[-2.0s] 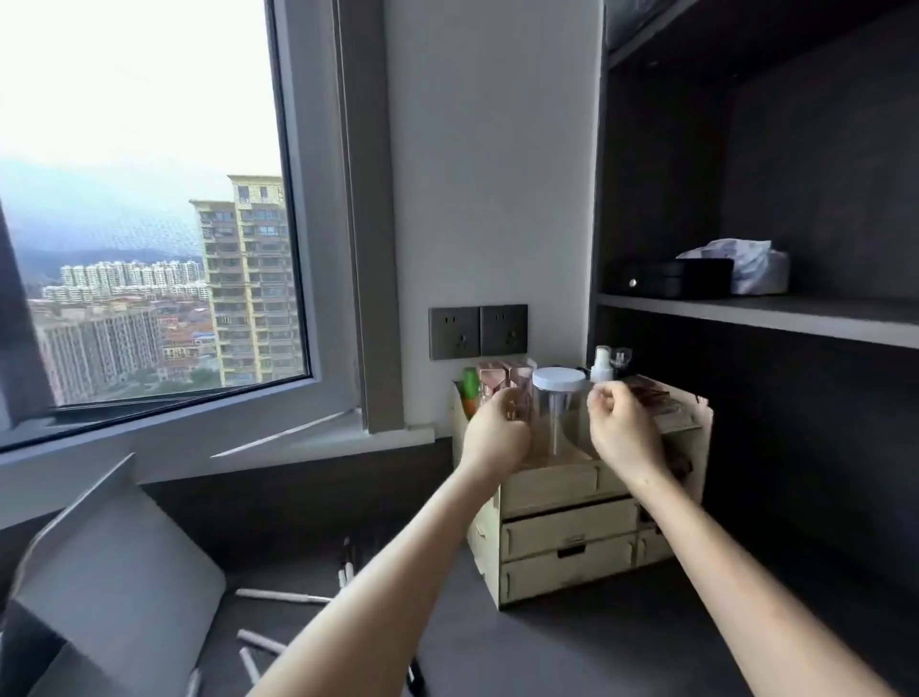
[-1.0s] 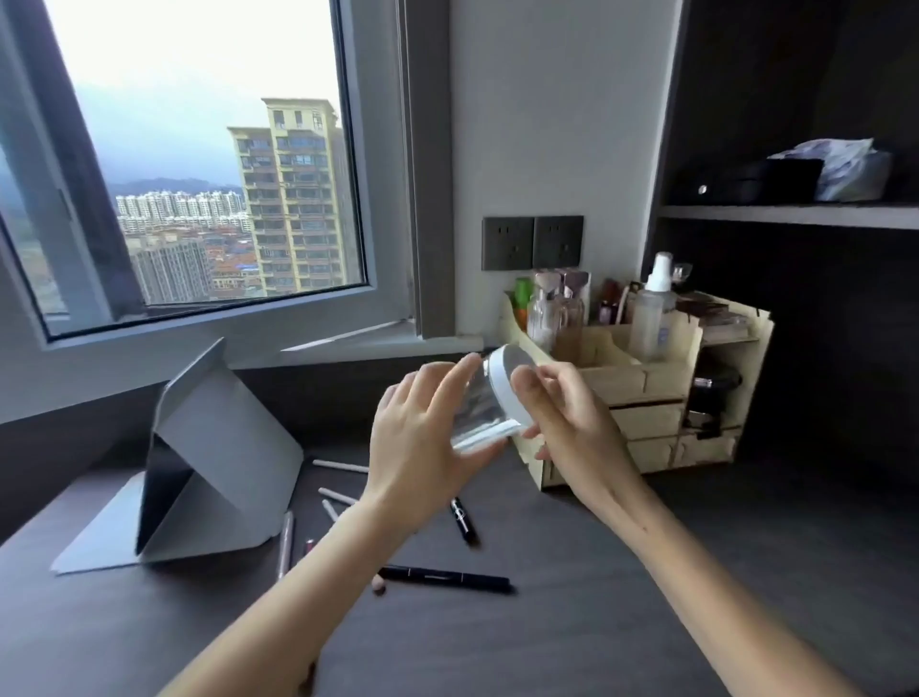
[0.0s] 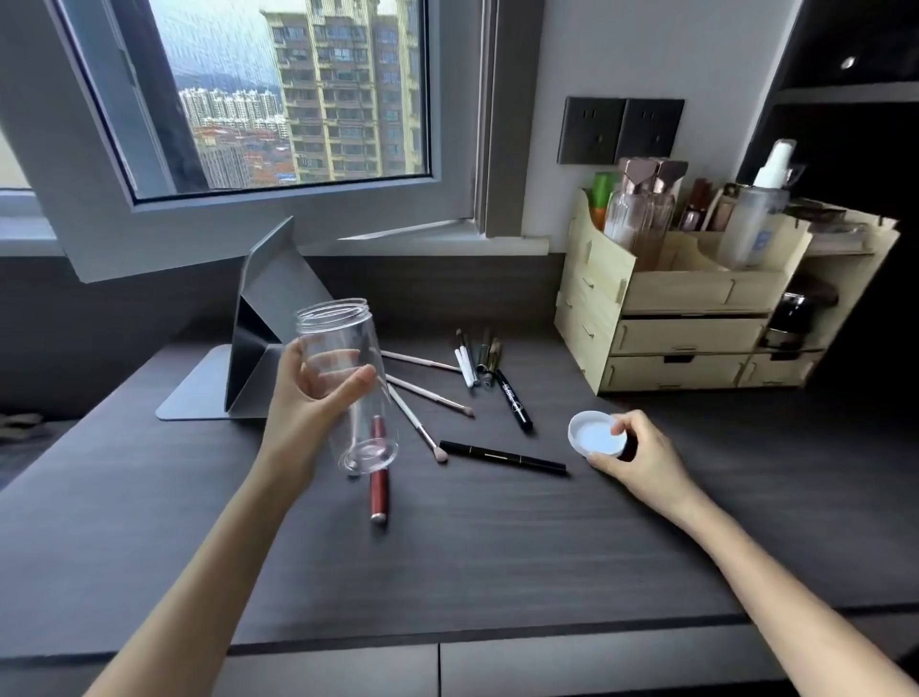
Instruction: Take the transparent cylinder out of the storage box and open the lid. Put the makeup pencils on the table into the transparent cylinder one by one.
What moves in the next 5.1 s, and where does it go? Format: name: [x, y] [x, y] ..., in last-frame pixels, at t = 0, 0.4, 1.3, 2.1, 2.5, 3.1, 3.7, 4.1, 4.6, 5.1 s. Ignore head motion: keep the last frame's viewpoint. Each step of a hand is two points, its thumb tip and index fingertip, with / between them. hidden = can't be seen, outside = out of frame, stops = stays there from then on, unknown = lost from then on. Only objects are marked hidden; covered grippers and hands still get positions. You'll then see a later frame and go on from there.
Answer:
transparent cylinder jar: [349, 388] [287, 398] [338, 410] [338, 404] [340, 407] [302, 388] [320, 396] [325, 403] [296, 388] [306, 390]
slim black makeup pencil: [503, 458] [484, 452] [347, 394] [335, 415] [326, 428] hidden hidden hidden hidden hidden
thick black contour pencil: [513, 401] [513, 401] [513, 401] [516, 386] [371, 391] [310, 419] [324, 420] [321, 404] [318, 384] [340, 378]
red makeup tube with silver band: [379, 477] [379, 477] [379, 477] [379, 477] [379, 477] [379, 477] [372, 373] [286, 393] [278, 402] [284, 402]
rose-gold makeup pencil: [360, 419] [360, 419] [360, 419] [360, 419] [360, 419] [360, 419] [360, 419] [360, 419] [360, 419] [391, 375]
left hand: [372, 375]/[341, 338] [329, 388]/[275, 360] [372, 425]/[324, 362] [362, 427]/[314, 360] [369, 427]/[324, 362] [341, 404]/[273, 353] [353, 418]/[296, 358] [359, 421]/[308, 360] [335, 403]/[261, 355] [341, 405]/[273, 356]
right hand: [586, 457]/[608, 437] [503, 459]/[513, 446] [371, 381]/[376, 370] [512, 373]/[520, 357] [369, 381]/[374, 385] [365, 438]/[389, 415] [451, 380]/[428, 377] [311, 388]/[342, 380] [381, 427]/[359, 425] [407, 368]/[414, 355]

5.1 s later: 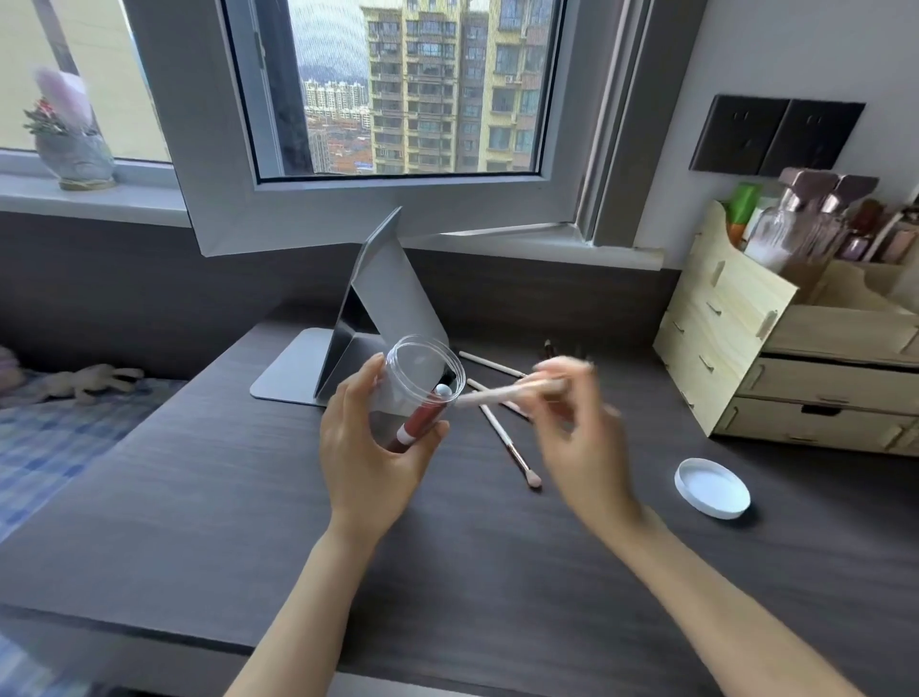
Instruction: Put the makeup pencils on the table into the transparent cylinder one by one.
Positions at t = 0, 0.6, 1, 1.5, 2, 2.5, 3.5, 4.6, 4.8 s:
transparent cylinder jar: [412, 395] [504, 402] [468, 381] [470, 384] [478, 388] [460, 387] [448, 372] [457, 384] [452, 381]
thick black contour pencil: [448, 386] [473, 380] [488, 377] [487, 377] [493, 386] [485, 377] [469, 359] hidden hidden
red makeup tube with silver band: [419, 420] [460, 402] [484, 392] [484, 395] [493, 400] [484, 391] [468, 375] hidden hidden
rose-gold makeup pencil: [505, 392] [499, 427] [460, 408] [460, 412] [467, 417] [459, 412] [443, 396] [448, 408] [448, 406]
gold makeup pencil with clear cap: [590, 376] [590, 376] [590, 376] [605, 377] [626, 324] [514, 358] [452, 376] hidden hidden
thin dark makeup pencil: [576, 368] [576, 368] [576, 368] [576, 368] [576, 368] [576, 368] [576, 368] [487, 380] [473, 383]
left hand: [446, 417]/[383, 354] [522, 419]/[499, 358] [492, 402]/[447, 343] [491, 401]/[449, 345] [499, 411]/[461, 348] [486, 414]/[449, 347] [468, 403]/[430, 340] [486, 406]/[445, 344] [482, 405]/[440, 344]
right hand: [524, 387]/[534, 374] [531, 402]/[517, 408] [598, 382]/[596, 387] [602, 400]/[605, 409] [564, 355]/[571, 354] [487, 372]/[491, 358] [576, 362]/[585, 363] [478, 372]/[481, 375] [499, 362]/[474, 364]

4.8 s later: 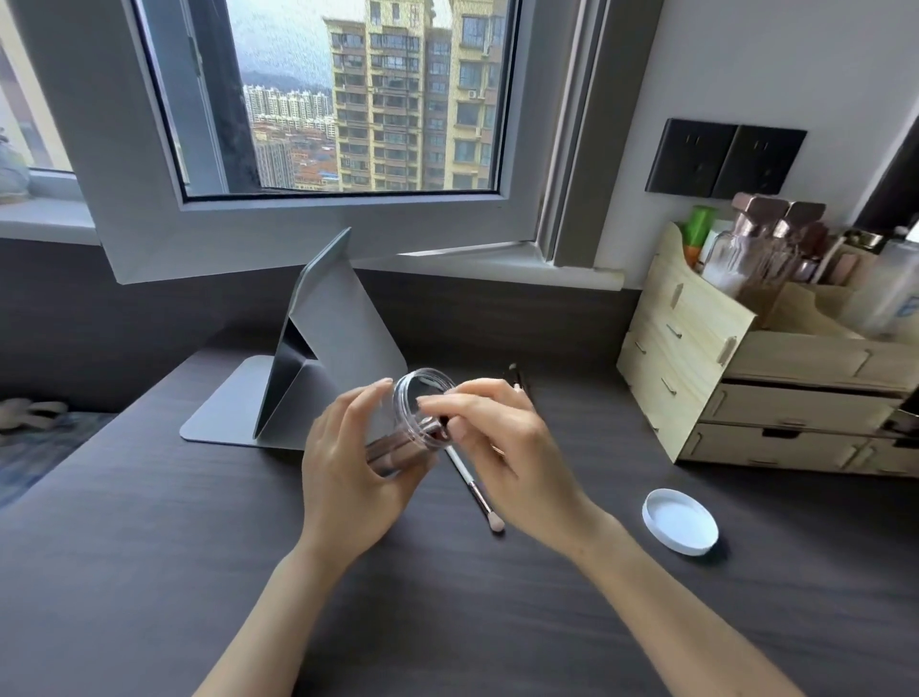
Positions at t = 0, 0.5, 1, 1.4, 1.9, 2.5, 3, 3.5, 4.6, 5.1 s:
transparent cylinder jar: [404, 424] [389, 411] [400, 415] [411, 431] [409, 426] [379, 408] [367, 400] [409, 421] [400, 417] [451, 462]
thick black contour pencil: hidden [416, 398] [425, 405] [420, 402] [415, 398] [408, 393] [397, 382] hidden [424, 403] [481, 459]
red makeup tube with silver band: hidden [411, 421] [421, 425] [416, 422] [410, 419] [403, 415] [388, 412] hidden hidden [464, 484]
silver makeup pencil: [525, 400] [525, 400] [572, 368] [468, 376] [438, 390] [369, 433] hidden hidden hidden hidden
white makeup brush with small pink tip: [485, 446] [485, 446] [485, 446] [485, 446] [485, 446] [485, 446] [480, 439] [450, 430] [394, 431] hidden
white makeup brush with large pink tip: [471, 484] [471, 484] [471, 484] [471, 484] [471, 484] [471, 484] [471, 484] [471, 484] [535, 386] [470, 437]
left hand: [437, 449]/[389, 382] [421, 436]/[369, 375] [430, 442]/[378, 377] [442, 455]/[397, 386] [441, 450]/[389, 383] [421, 438]/[363, 373] [404, 442]/[354, 380] [431, 448]/[391, 377] [426, 447]/[380, 377] [472, 498]/[443, 403]
right hand: [452, 406]/[426, 406] [527, 405]/[536, 403] [545, 381]/[548, 377] [437, 390]/[435, 388] [415, 391]/[427, 407] [502, 388]/[497, 395] [521, 435]/[518, 427] [510, 387]/[490, 390] [590, 389]/[582, 399] [509, 413]/[510, 408]

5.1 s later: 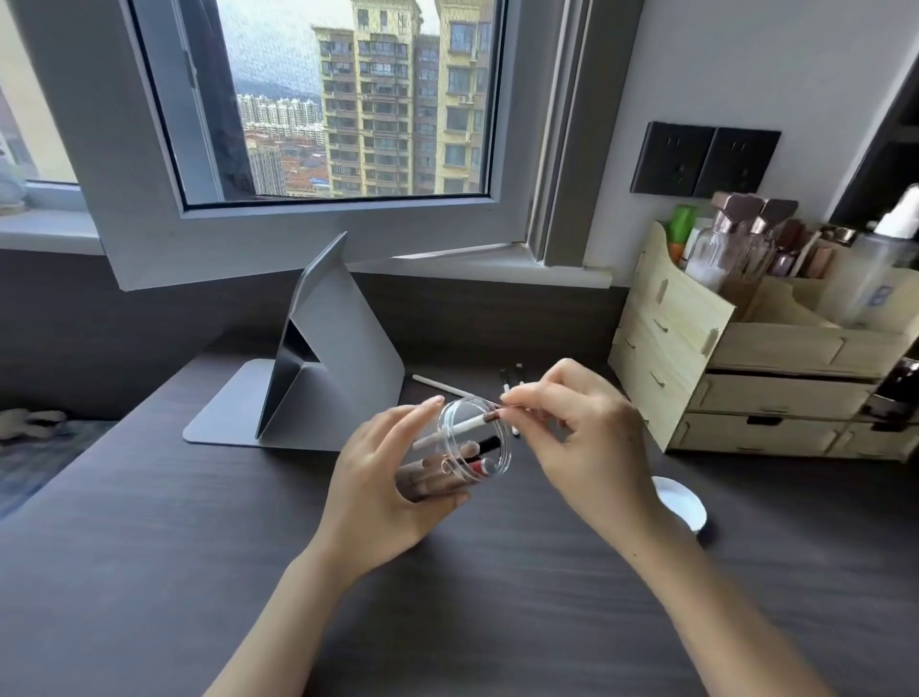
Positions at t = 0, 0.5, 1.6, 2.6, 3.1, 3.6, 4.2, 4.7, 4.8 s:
transparent cylinder jar: [449, 453] [430, 428] [430, 440] [408, 417] [423, 426] [436, 446] [405, 413] [418, 418] [434, 426]
thick black contour pencil: [478, 448] [454, 419] hidden [432, 403] [445, 411] [438, 405] [429, 397] [441, 403] [446, 409]
white makeup brush with large pink tip: [467, 427] [446, 420] hidden [425, 402] [443, 406] [433, 401] [422, 395] [436, 401] [439, 401]
white makeup brush with dark tip: [521, 379] [521, 379] [473, 396] hidden hidden hidden hidden hidden hidden
white makeup brush with dark tip: [505, 385] [505, 385] [505, 385] [509, 408] [547, 335] [445, 437] hidden hidden hidden
slender white makeup brush: [452, 389] [452, 389] [452, 389] [452, 389] [452, 389] [452, 389] [472, 397] [513, 347] [517, 392]
left hand: [470, 487]/[440, 397] [453, 465]/[412, 383] [457, 466]/[418, 388] [434, 446]/[387, 378] [446, 456]/[400, 383] [464, 477]/[429, 396] [434, 448]/[384, 378] [442, 452]/[395, 379] [455, 462]/[412, 384]
right hand: [504, 403]/[504, 399] [534, 372]/[523, 383] [467, 390]/[464, 395] [493, 386]/[512, 392] [564, 311]/[578, 300] [465, 420]/[463, 418] [481, 394]/[490, 393] [560, 354]/[553, 360] [568, 376]/[560, 385]

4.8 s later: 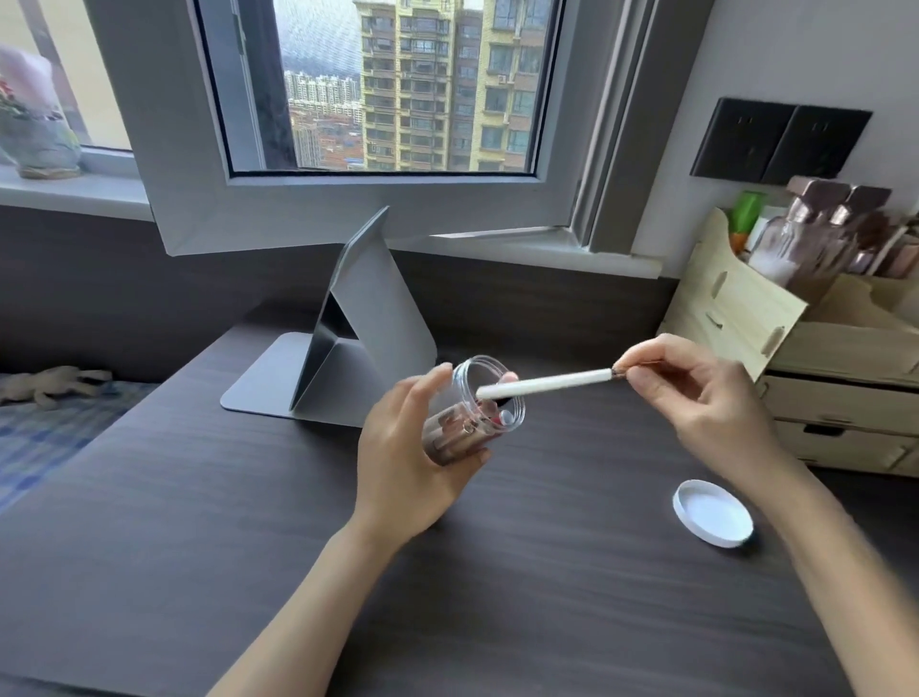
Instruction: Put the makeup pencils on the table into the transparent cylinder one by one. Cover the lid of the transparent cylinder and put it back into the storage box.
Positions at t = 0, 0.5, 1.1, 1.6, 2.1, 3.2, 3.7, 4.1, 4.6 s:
transparent cylinder jar: [471, 411] [482, 436] [489, 436] [552, 459] [536, 560] [744, 395] outside outside [899, 273]
white round lid: [712, 513] [712, 513] [698, 491] [647, 443] [653, 473] [835, 294] outside outside outside
thick black contour pencil: [485, 394] [513, 428] hidden hidden [554, 608] hidden outside outside [917, 279]
red makeup tube with silver band: hidden hidden [505, 444] [564, 495] [550, 576] [759, 411] [908, 257] [890, 266] [874, 275]
white makeup brush with large pink tip: [477, 385] [496, 386] [521, 387] hidden hidden hidden hidden hidden hidden
slender white makeup brush: [563, 381] [526, 436] hidden hidden hidden hidden hidden hidden hidden
left hand: [490, 449]/[451, 366] [506, 468]/[475, 384] [534, 463]/[487, 374] [580, 536]/[562, 404] [590, 577]/[609, 500] [824, 416]/[742, 304] outside outside [874, 219]/[904, 191]
right hand: [617, 368]/[609, 377] [534, 399]/[517, 401] [658, 506]/[692, 443] [604, 486]/[598, 358] [629, 504]/[572, 401] outside/[839, 234] [867, 327]/outside [865, 290]/outside [847, 302]/[910, 304]

